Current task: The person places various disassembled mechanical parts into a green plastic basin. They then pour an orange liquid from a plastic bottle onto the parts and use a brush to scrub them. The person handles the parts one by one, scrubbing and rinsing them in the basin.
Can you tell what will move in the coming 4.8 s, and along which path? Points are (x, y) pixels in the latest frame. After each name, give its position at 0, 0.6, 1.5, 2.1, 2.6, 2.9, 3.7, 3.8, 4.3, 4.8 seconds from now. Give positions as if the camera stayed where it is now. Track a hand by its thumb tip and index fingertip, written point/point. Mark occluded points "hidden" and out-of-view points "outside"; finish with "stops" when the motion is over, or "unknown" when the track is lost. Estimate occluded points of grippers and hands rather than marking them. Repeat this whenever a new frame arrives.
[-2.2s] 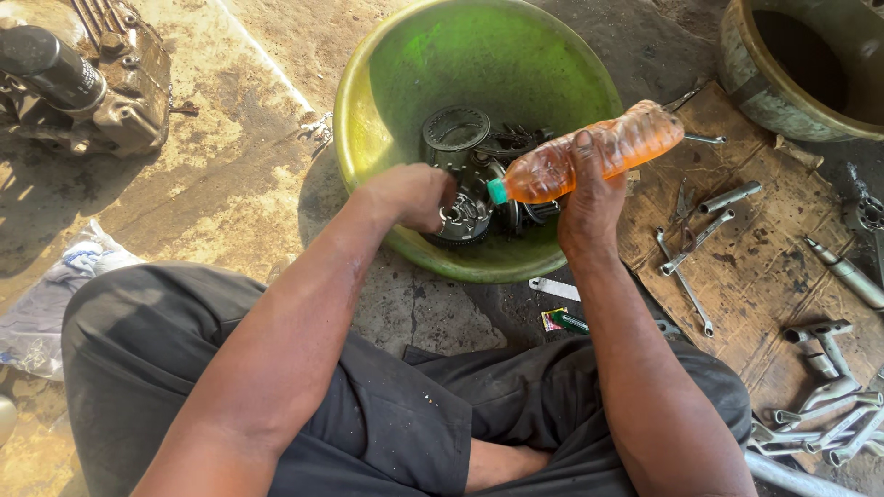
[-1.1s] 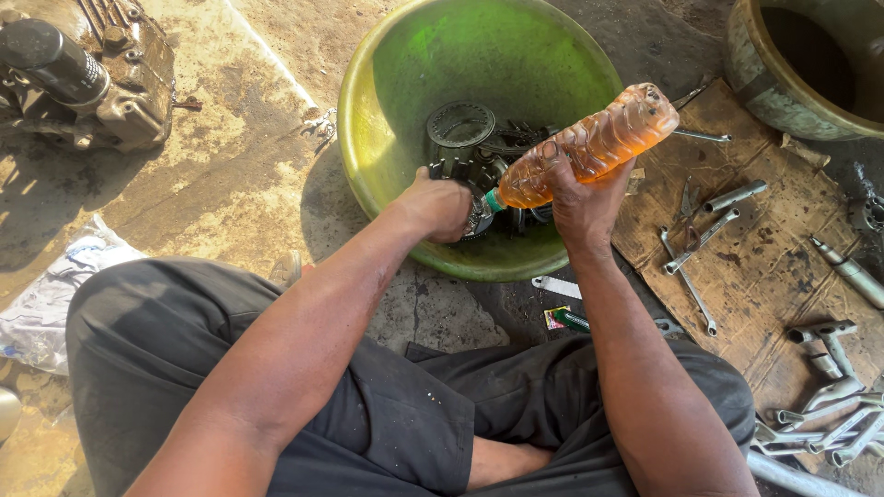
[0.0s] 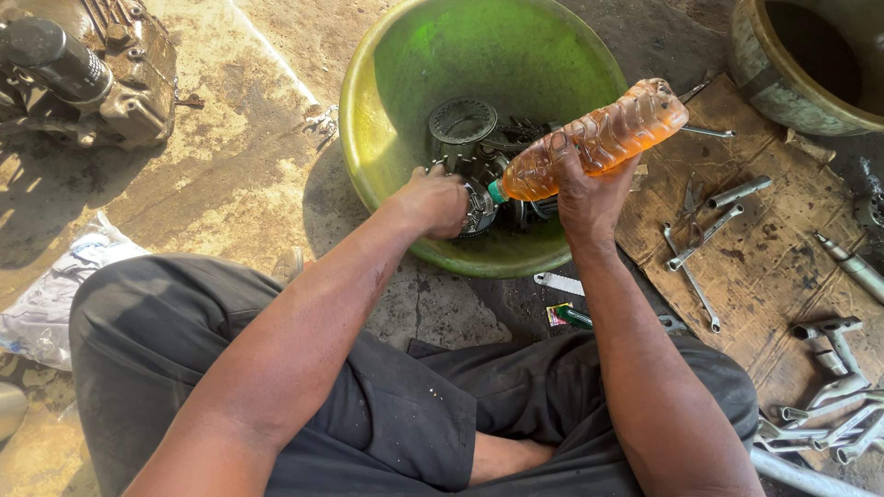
left hand: (452, 218)/(454, 211) (451, 229)/(471, 210) (457, 242)/(452, 222) (466, 221)/(460, 211) (460, 220)/(491, 199) (460, 227)/(461, 220) (461, 219)/(473, 202) (462, 224)/(460, 211) (457, 220)/(475, 199) (442, 221)/(448, 219)
right hand: (559, 141)/(610, 118) (551, 144)/(600, 120) (557, 143)/(607, 119) (558, 143)/(616, 118) (550, 147)/(610, 117) (550, 147)/(609, 116) (547, 144)/(605, 114) stops

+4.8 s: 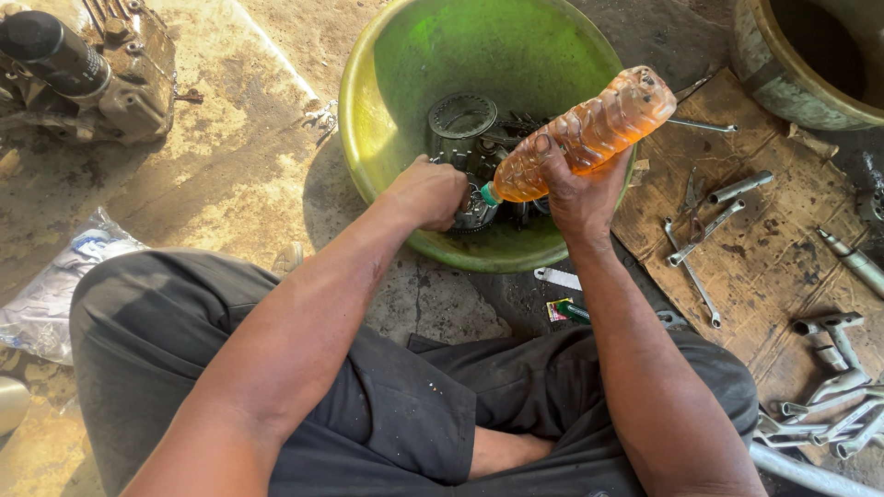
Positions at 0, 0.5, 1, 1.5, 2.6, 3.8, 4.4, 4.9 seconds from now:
left hand: (442, 219)/(449, 217) (460, 218)/(454, 219) (469, 233)/(487, 213) (480, 230)/(476, 211) (471, 223)/(498, 187) (457, 217)/(460, 214) (461, 227)/(475, 207) (461, 218)/(472, 211)

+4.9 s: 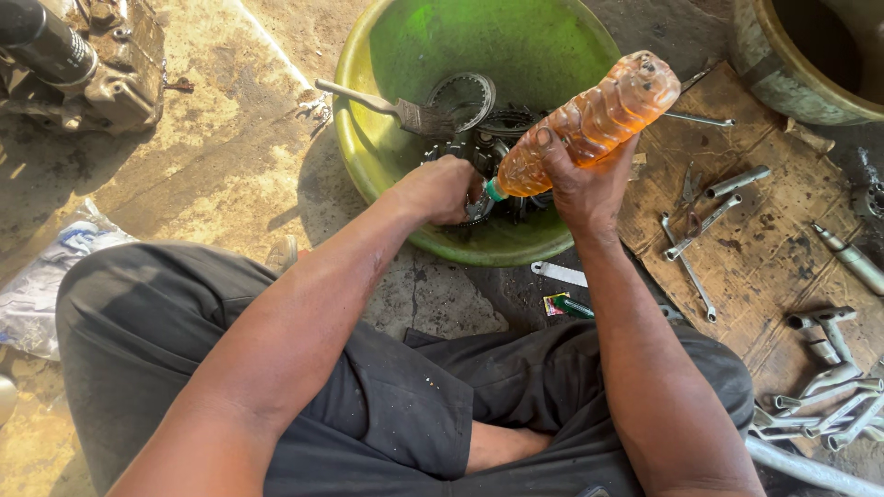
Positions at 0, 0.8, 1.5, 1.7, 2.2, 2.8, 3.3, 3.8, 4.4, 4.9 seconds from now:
plastic bottle of orange liquid with green cap: (587, 126) (585, 127) (587, 126) (588, 125) (588, 125) (592, 124) (603, 121) (609, 120) (600, 119) (598, 121)
left hand: (456, 210)/(467, 204) (443, 227)/(457, 211) (451, 209)/(449, 204) (455, 202)/(470, 190) (453, 210)/(476, 189) (479, 220)/(486, 200) (482, 215)/(479, 205) (470, 209)/(494, 180) (473, 210)/(488, 178) (453, 209)/(456, 201)
right hand: (543, 137)/(601, 101) (539, 138)/(602, 103) (545, 135)/(606, 101) (544, 135)/(604, 99) (544, 135)/(604, 100) (548, 135)/(610, 101) (554, 135)/(636, 96) (563, 129)/(637, 95) (552, 133)/(624, 96) (551, 132)/(619, 97)

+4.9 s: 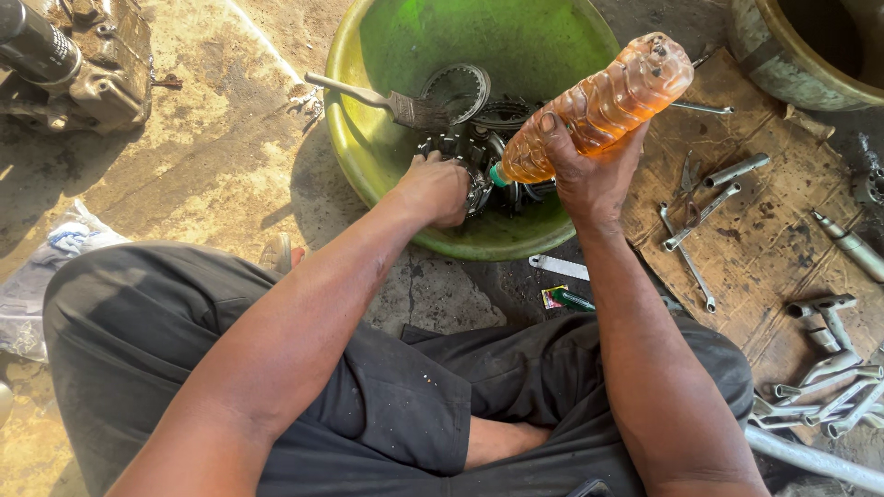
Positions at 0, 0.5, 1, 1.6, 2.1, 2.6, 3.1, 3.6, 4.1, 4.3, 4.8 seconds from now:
plastic bottle of orange liquid with green cap: (597, 110) (591, 113) (591, 112) (583, 112) (604, 108) (607, 108) (661, 109) (664, 109) (689, 98) (702, 103) (721, 108)
metal clutch basket with ring gear: (454, 171) (453, 172) (453, 171) (452, 170) (452, 169) (457, 172) (464, 156) (472, 154) (463, 182) (453, 175) (456, 179)
left hand: (449, 202)/(452, 193) (461, 200)/(471, 192) (464, 220)/(472, 197) (455, 216)/(482, 182) (460, 223)/(460, 202) (457, 223)/(457, 197) (476, 125)/(471, 121) (466, 130)/(457, 110) (470, 229)/(478, 189) (442, 164)/(411, 142) (420, 159)/(411, 147)
right hand: (548, 123)/(618, 86) (542, 126)/(610, 88) (542, 126)/(607, 88) (531, 134)/(597, 90) (555, 122)/(627, 84) (557, 117)/(628, 82) (660, 87)/(668, 80) (672, 85)/(670, 78) (645, 92)/(748, 85) (663, 89)/(756, 86) (712, 90)/(761, 88)

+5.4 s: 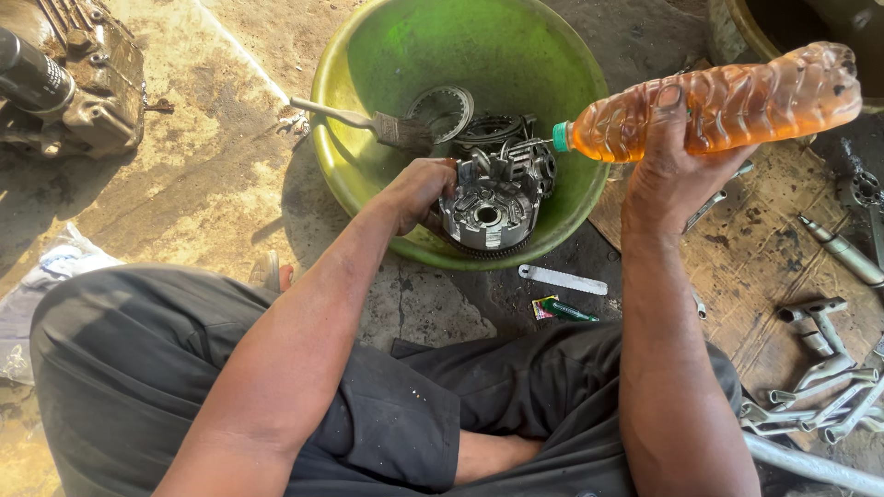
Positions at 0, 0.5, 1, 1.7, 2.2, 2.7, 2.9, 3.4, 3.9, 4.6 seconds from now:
plastic bottle of orange liquid with green cap: (711, 108) (688, 113) (682, 112) (663, 116) (660, 106) (671, 99) (691, 99) (695, 101) (693, 97) (683, 99)
metal clutch basket with ring gear: (490, 204) (489, 193) (488, 198) (485, 177) (455, 143) (445, 145) (447, 166) (458, 177) (466, 181) (471, 192)
left hand: (453, 187)/(467, 182) (466, 153)/(491, 149) (459, 129)/(485, 152) (457, 128)/(475, 109) (438, 114)/(445, 80) (444, 105)/(432, 83) (443, 113)/(435, 107) (443, 109)/(438, 122) (443, 112)/(453, 130) (461, 123)/(470, 142)
right hand: (669, 100)/(760, 89) (652, 100)/(700, 87) (644, 100)/(734, 83) (628, 106)/(682, 85) (617, 107)/(678, 81) (610, 113)/(712, 85) (621, 106)/(734, 82) (624, 107)/(741, 94) (624, 103)/(742, 88) (619, 103)/(727, 89)

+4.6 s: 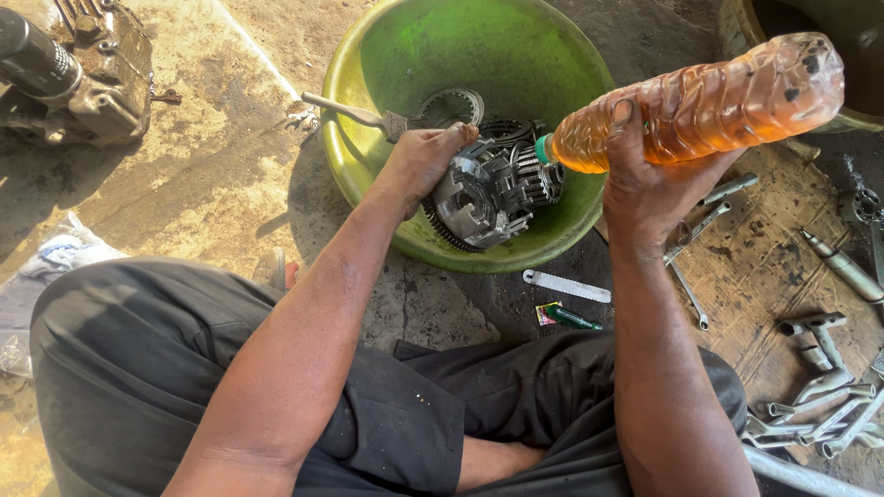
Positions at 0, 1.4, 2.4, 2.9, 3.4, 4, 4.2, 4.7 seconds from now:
plastic bottle of orange liquid with green cap: (693, 110) (677, 115) (685, 112) (696, 111) (676, 109) (675, 144) (689, 144) (669, 158)
metal clutch basket with ring gear: (477, 196) (486, 192) (487, 189) (484, 192) (475, 163) (496, 123) (484, 119) (35, 44)
left hand: (470, 126)/(477, 146) (487, 135)/(490, 129) (485, 134)/(490, 133) (488, 138)/(486, 141) (473, 139)/(477, 116) (512, 135)/(498, 99) (486, 105)/(466, 75) outside
right hand: (629, 112)/(736, 102) (616, 121)/(730, 95) (626, 117)/(730, 99) (625, 115)/(737, 104) (604, 126)/(708, 105) (703, 125)/(686, 122) (723, 124)/(696, 120) (711, 135)/(675, 133)

